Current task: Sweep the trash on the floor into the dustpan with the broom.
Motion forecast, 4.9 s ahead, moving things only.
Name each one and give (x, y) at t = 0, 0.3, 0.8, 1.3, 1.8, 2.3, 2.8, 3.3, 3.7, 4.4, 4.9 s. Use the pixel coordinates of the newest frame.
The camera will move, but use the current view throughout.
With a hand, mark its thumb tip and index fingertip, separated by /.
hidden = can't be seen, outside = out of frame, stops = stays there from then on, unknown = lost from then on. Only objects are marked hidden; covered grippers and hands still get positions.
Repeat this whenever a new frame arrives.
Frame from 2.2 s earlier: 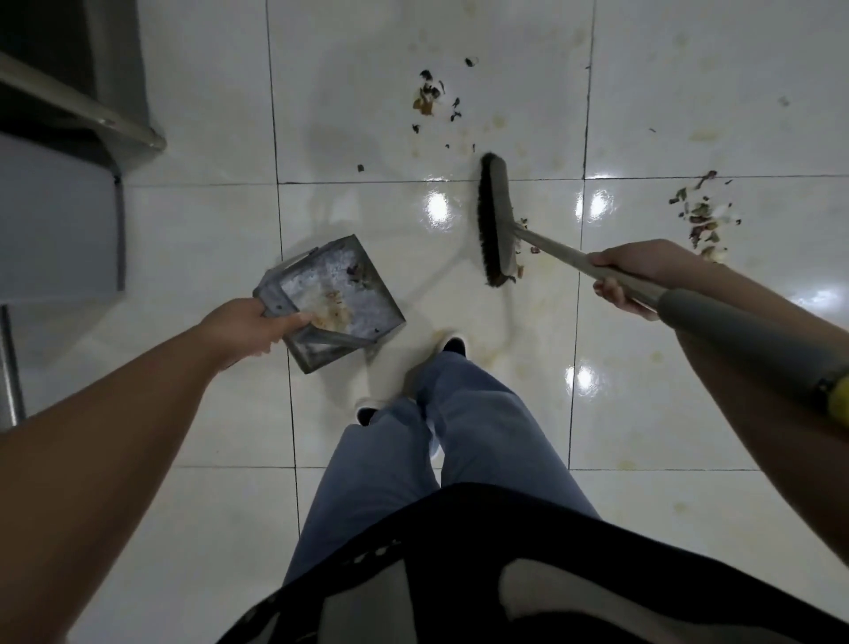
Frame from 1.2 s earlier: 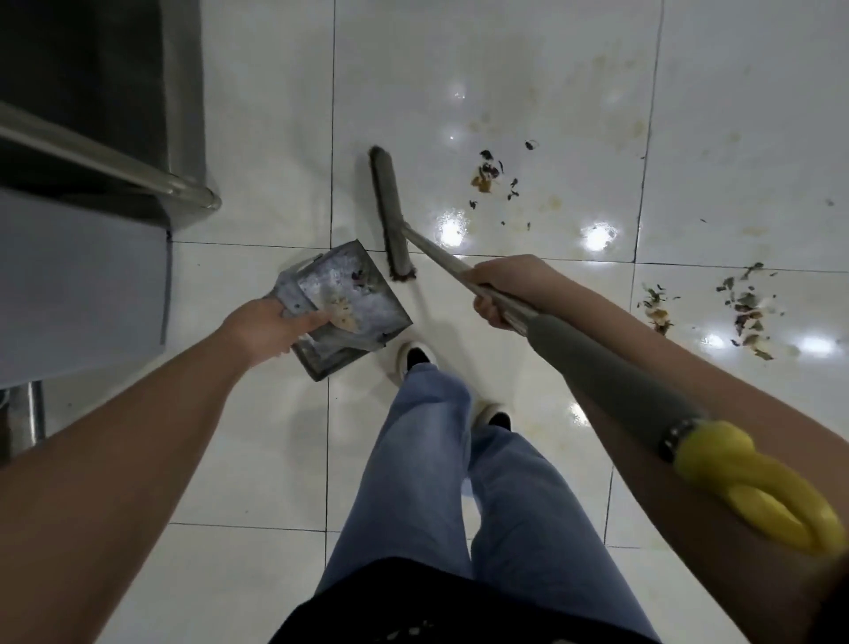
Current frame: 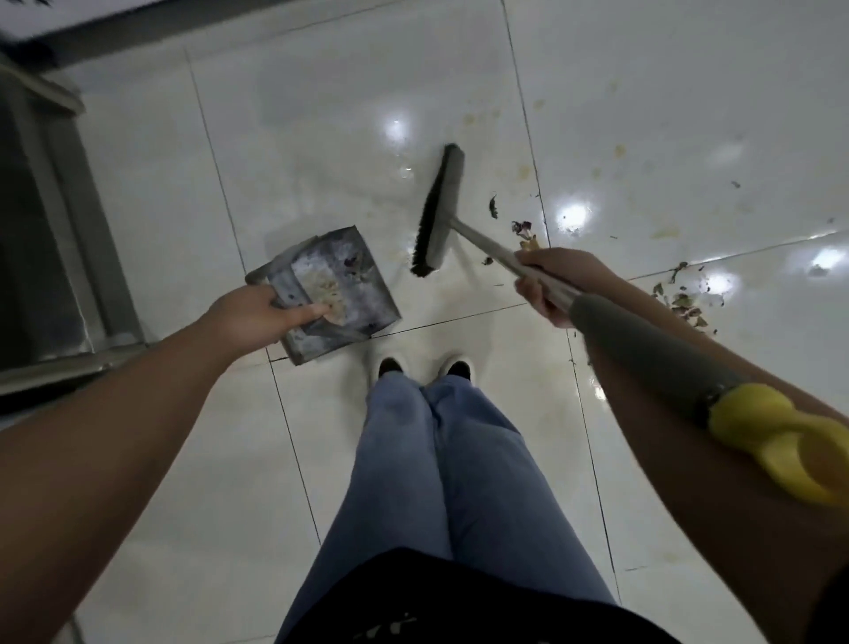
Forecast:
gray broom with yellow loop end: (499, 252) (635, 277) (584, 217) (777, 325) (770, 347) outside outside (846, 471) outside outside outside
gray metal dustpan: (329, 292) (382, 232) (429, 178) (522, 194) (650, 224) (698, 237) (734, 275) (765, 305) (801, 317) outside outside
pile of food scraps and peels: (685, 300) (685, 300) (685, 300) (685, 300) (685, 300) (685, 300) (685, 300) (685, 300) (694, 320) (678, 314) (678, 314)
left hand: (329, 300)/(291, 313) (397, 245)/(359, 245) (440, 196)/(403, 192) (538, 207)/(490, 185) (663, 234)/(605, 212) (722, 258)/(666, 226) (756, 297)/(691, 251) (786, 325)/(729, 284) (818, 327)/(778, 300) outside/(840, 146) outside
right hand: (512, 259)/(520, 276) (659, 292)/(671, 305) (598, 233)/(605, 249) (785, 346)/(786, 359) (800, 371)/(764, 375) outside outside outside/(848, 509) outside outside outside

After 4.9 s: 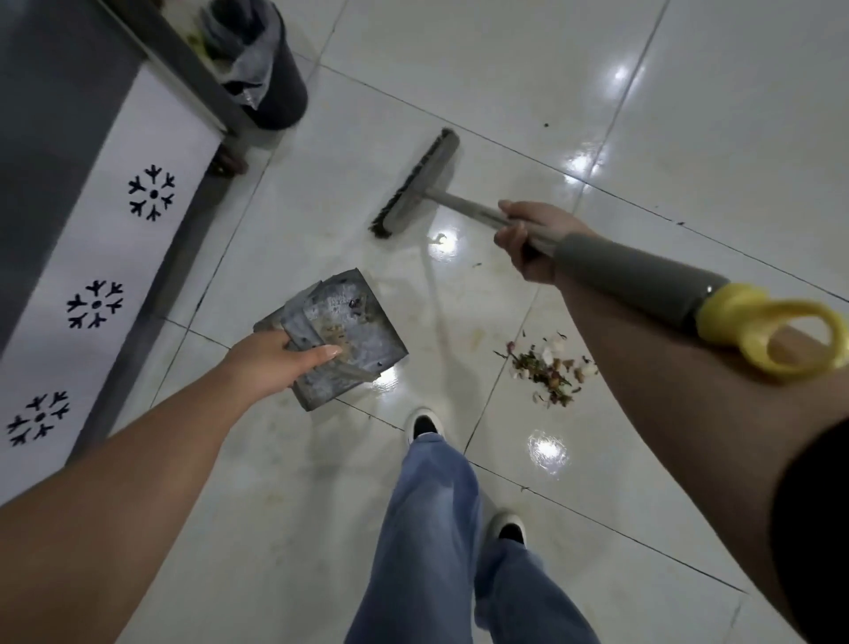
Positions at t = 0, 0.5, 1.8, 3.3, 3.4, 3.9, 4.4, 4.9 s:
gray broom with yellow loop end: (475, 211) (567, 337) (770, 349) (639, 293) (635, 258) (604, 281) (662, 236) (670, 370)
gray metal dustpan: (337, 337) (345, 331) (626, 283) (399, 348) (409, 337) (418, 318) (421, 358) (438, 342)
left hand: (342, 344)/(309, 359) (360, 334)/(324, 342) (604, 284)/(588, 294) (385, 354)/(364, 381) (399, 349)/(376, 376) (416, 335)/(390, 360) (421, 368)/(395, 388) (435, 353)/(410, 373)
right hand: (493, 206)/(499, 220) (616, 360)/(607, 369) (805, 400)/(773, 382) (704, 308)/(676, 298) (697, 287)/(672, 275) (667, 309)/(641, 288) (707, 265)/(686, 271) (742, 410)/(710, 387)

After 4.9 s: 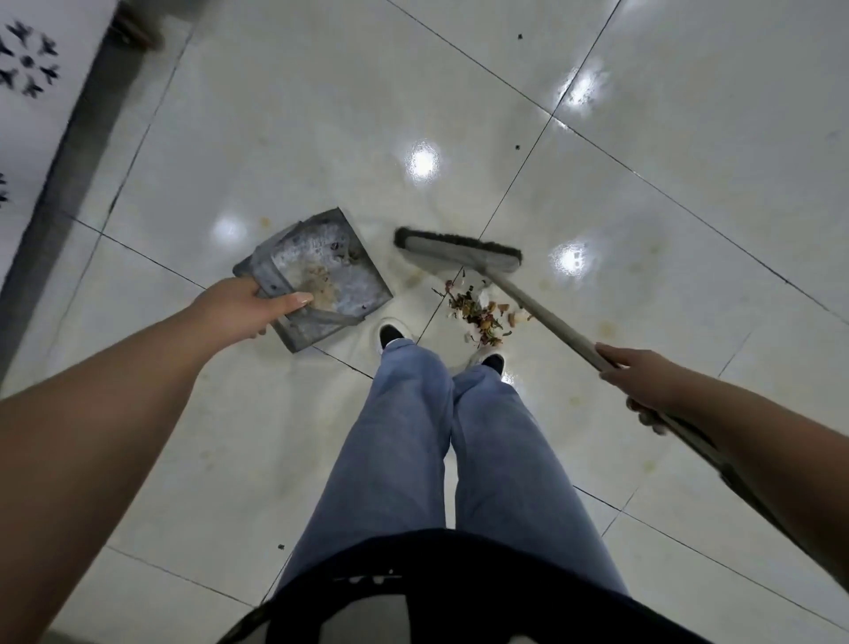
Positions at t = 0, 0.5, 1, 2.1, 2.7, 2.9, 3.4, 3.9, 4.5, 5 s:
gray broom with yellow loop end: (557, 327) (474, 234) (593, 370) (594, 475) (553, 461) (549, 460) (553, 464) (557, 464) (531, 454) (451, 466)
gray metal dustpan: (318, 277) (291, 286) (307, 279) (405, 339) (379, 346) (374, 343) (352, 370) (377, 359) (376, 362) (354, 361)
pile of food scraps and peels: (483, 312) (483, 312) (483, 312) (483, 312) (483, 312) (483, 312) (483, 312) (483, 312) (483, 312) (347, 306)
left hand: (314, 290)/(285, 308) (279, 280)/(248, 298) (312, 289)/(285, 301) (403, 347)/(376, 348) (358, 351)/(333, 359) (322, 353)/(295, 376) (356, 329)/(313, 344) (386, 323)/(341, 343) (381, 325)/(343, 346) (369, 327)/(336, 347)
right hand: (606, 370)/(590, 346) (527, 268)/(512, 239) (646, 420)/(632, 390) (593, 500)/(600, 503) (550, 483)/(550, 492) (543, 485)/(542, 491) (552, 492)/(551, 496) (554, 489)/(554, 494) (517, 472)/(521, 484) (468, 495)/(461, 477)

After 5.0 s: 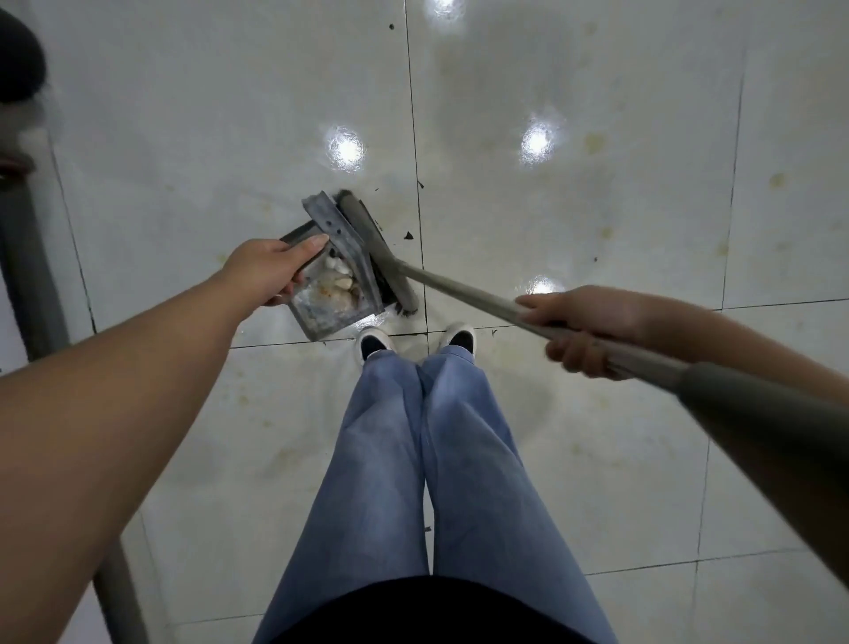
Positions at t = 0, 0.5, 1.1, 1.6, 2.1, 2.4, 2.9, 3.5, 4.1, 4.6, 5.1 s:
gray broom with yellow loop end: (484, 301) (544, 232) (543, 238) (566, 273) (565, 332) (608, 370) (578, 399) (550, 279) (587, 365) (599, 318) (667, 445)
gray metal dustpan: (334, 276) (326, 273) (341, 300) (418, 409) (458, 464) (468, 463) (476, 461) (479, 459) (490, 458) (497, 481) (481, 541)
pile of food scraps and peels: (338, 281) (354, 267) (348, 276) (388, 349) (425, 363) (426, 364) (425, 365) (427, 359) (436, 361) (442, 388) (427, 415)
left hand: (325, 233)/(306, 272) (281, 287)/(280, 283) (318, 316)/(301, 353) (380, 421)/(394, 454) (418, 462)/(446, 497) (428, 463)/(457, 492) (432, 470)/(461, 501) (434, 460)/(457, 488) (458, 452)/(474, 490) (471, 483)/(475, 506) (465, 558)/(454, 561)
right hand: (519, 318)/(501, 306) (588, 253)/(564, 229) (568, 254)/(578, 256) (573, 285)/(595, 288) (586, 341)/(601, 349) (639, 365)/(673, 379) (621, 404)/(614, 402) (581, 292)/(576, 294) (655, 387)/(597, 355) (611, 318)/(635, 324) (703, 444)/(726, 461)

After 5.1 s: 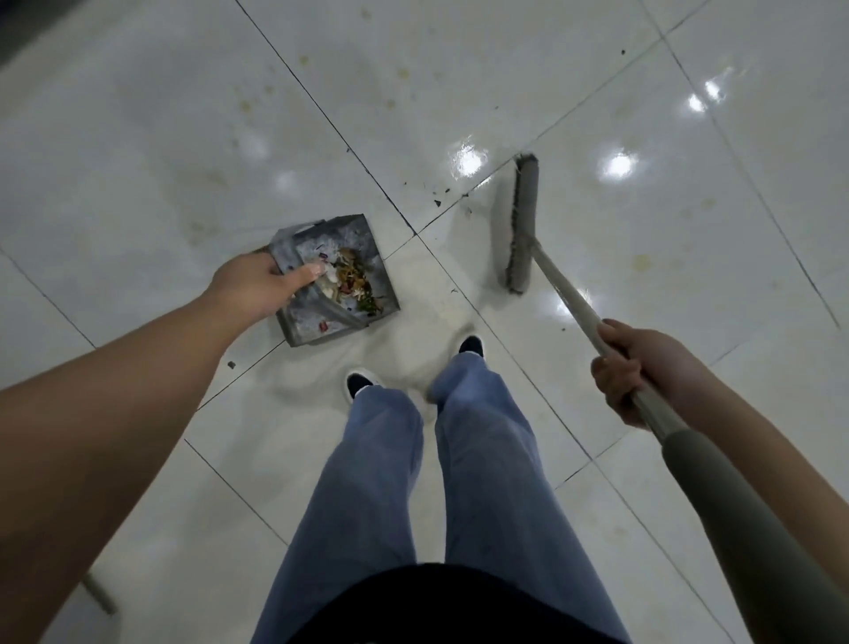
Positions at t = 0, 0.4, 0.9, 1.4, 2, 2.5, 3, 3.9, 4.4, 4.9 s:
gray broom with yellow loop end: (573, 300) (466, 342) (524, 338) (536, 235) (481, 254) (424, 244) (400, 283) (472, 255) (469, 353) (386, 281)
gray metal dustpan: (337, 279) (294, 294) (308, 307) (367, 247) (342, 255) (296, 283) (278, 294) (396, 390) (381, 471) (399, 469)
pile of food scraps and peels: (348, 279) (308, 294) (320, 307) (381, 246) (321, 286) (279, 315) (259, 333) (410, 422) (405, 501) (421, 497)
left hand: (320, 258)/(295, 274) (286, 291)/(256, 308) (285, 268)/(256, 300) (346, 201)/(326, 237) (327, 230)/(305, 271) (258, 249)/(249, 288) (247, 268)/(233, 324) (362, 399)/(377, 424) (347, 482)/(378, 511) (362, 492)/(382, 515)
right hand: (593, 331)/(607, 334) (460, 361)/(474, 380) (529, 375)/(532, 361) (523, 276)/(531, 266) (527, 294)/(510, 270) (446, 295)/(433, 283) (453, 323)/(422, 292) (505, 282)/(507, 283) (526, 364)/(509, 362) (423, 275)/(426, 288)

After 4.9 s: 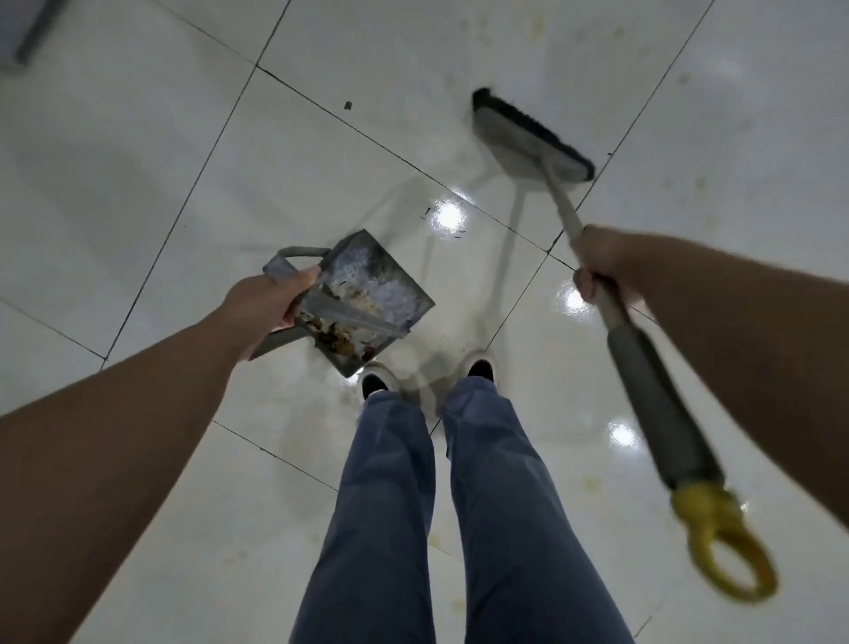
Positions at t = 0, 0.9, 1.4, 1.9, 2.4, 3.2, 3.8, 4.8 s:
gray broom with yellow loop end: (566, 212) (462, 373) (519, 368) (405, 403) (546, 342) (510, 414) (495, 371) (622, 634)
gray metal dustpan: (361, 301) (343, 302) (304, 323) (293, 338) (301, 386) (370, 458) (352, 486) (346, 597)
pile of food scraps and peels: (340, 337) (317, 332) (276, 356) (273, 368) (287, 431) (371, 482) (346, 518) (369, 639)
left hand: (319, 269)/(305, 299) (346, 243)/(327, 275) (297, 292)/(279, 317) (277, 289)/(263, 316) (278, 360)/(272, 396) (313, 417)/(329, 457) (300, 446)/(310, 483) (286, 610)/outside
right hand: (582, 251)/(577, 257) (490, 431)/(472, 427) (555, 427)/(531, 405) (438, 447)/(426, 441) (589, 380)/(564, 362) (576, 450)/(530, 408) (552, 402)/(517, 377) outside

